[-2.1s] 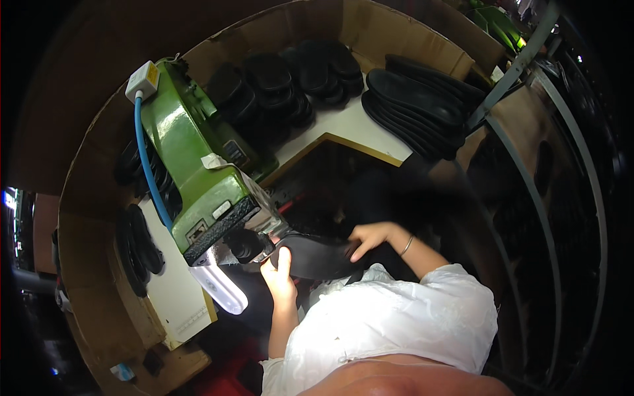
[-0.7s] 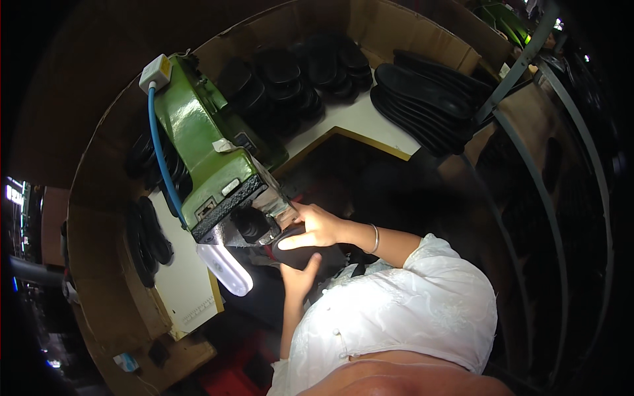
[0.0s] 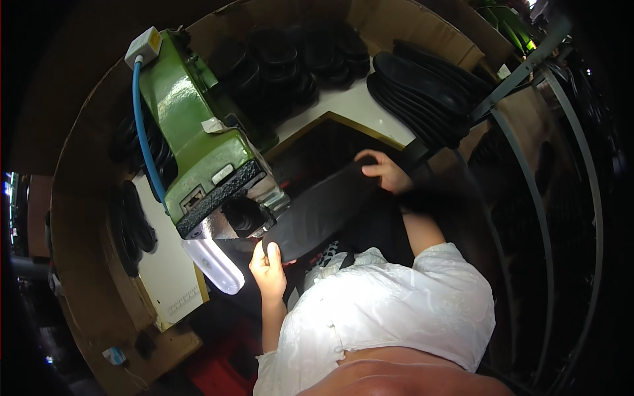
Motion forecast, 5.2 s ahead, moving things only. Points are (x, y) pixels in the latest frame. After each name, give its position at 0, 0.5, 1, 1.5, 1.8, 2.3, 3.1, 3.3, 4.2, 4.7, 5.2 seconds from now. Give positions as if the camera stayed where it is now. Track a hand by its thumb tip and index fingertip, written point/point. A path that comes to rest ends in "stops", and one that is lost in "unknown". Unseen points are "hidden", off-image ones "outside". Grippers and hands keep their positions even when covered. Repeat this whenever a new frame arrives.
black insole: (319, 211) (287, 244) (289, 247) (295, 237) (317, 232) (317, 217) (370, 113) (352, 19) (331, 37) (332, 42) hidden
black insole: (140, 218) (140, 218) (140, 218) (140, 218) (140, 218) (140, 218) (140, 218) (140, 218) (140, 218) (140, 218) (126, 231)
left hand: (272, 242)/(280, 242) (238, 276)/(240, 267) (289, 268)/(291, 263) (253, 256)/(239, 248) (296, 222)/(273, 210) (274, 258)/(267, 247) (279, 255)/(279, 251) (274, 248)/(273, 243) (264, 258)/(265, 256) (204, 246)/(190, 243) (156, 231)/(148, 238)
right hand: (364, 171)/(355, 161) (323, 184)/(305, 180) (284, 226)/(271, 214) (345, 209)/(332, 200) (340, 252)/(332, 243) (363, 165)/(351, 153) (422, 116)/(419, 94) (387, 57)/(403, 44) (326, 43)/(337, 28) (339, 65)/(352, 43) (335, 156)/(333, 143)

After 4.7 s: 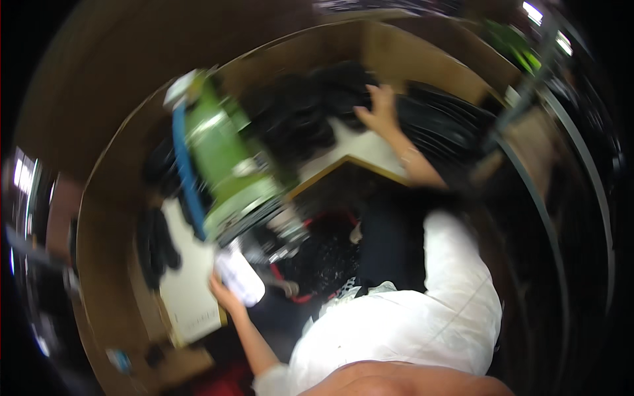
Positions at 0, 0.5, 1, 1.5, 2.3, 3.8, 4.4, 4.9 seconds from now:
black insole: (165, 240) (155, 248) (256, 353) (330, 266) (309, 264) (319, 254) (295, 280) (316, 260)
left hand: (227, 274)/(214, 269) (180, 255)/(173, 261) (229, 298)/(223, 294) (325, 237)/(325, 240) (272, 285)/(273, 277) (287, 278)/(286, 268) (278, 301)/(276, 292) (300, 261)/(288, 259)
right hand: (354, 109)/(365, 88) (352, 195)/(351, 183) (335, 262)/(324, 234) (335, 265)/(326, 255) (367, 198)/(345, 197) (358, 169)/(343, 169) (323, 244)/(308, 225) (357, 192)/(347, 192)

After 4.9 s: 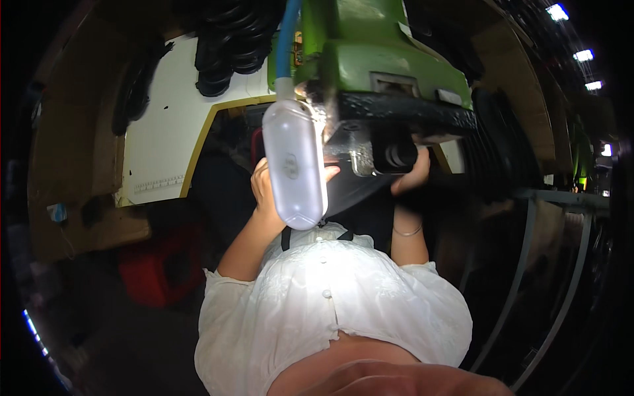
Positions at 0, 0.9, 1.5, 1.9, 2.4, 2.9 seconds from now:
black insole: (355, 186) (345, 204) (432, 29) (460, 51) (473, 57) (391, 156)
left hand: (321, 172)/(310, 162) (340, 223)/(335, 215) (294, 176)/(292, 171) (183, 141)/(170, 136) (230, 157)/(224, 150) (330, 185)/(329, 169)
right hand: (421, 144)/(410, 137) (328, 175)/(329, 170) (439, 18)/(456, 9) (462, 55)/(475, 56) (466, 86)/(464, 84) (408, 167)/(396, 150)

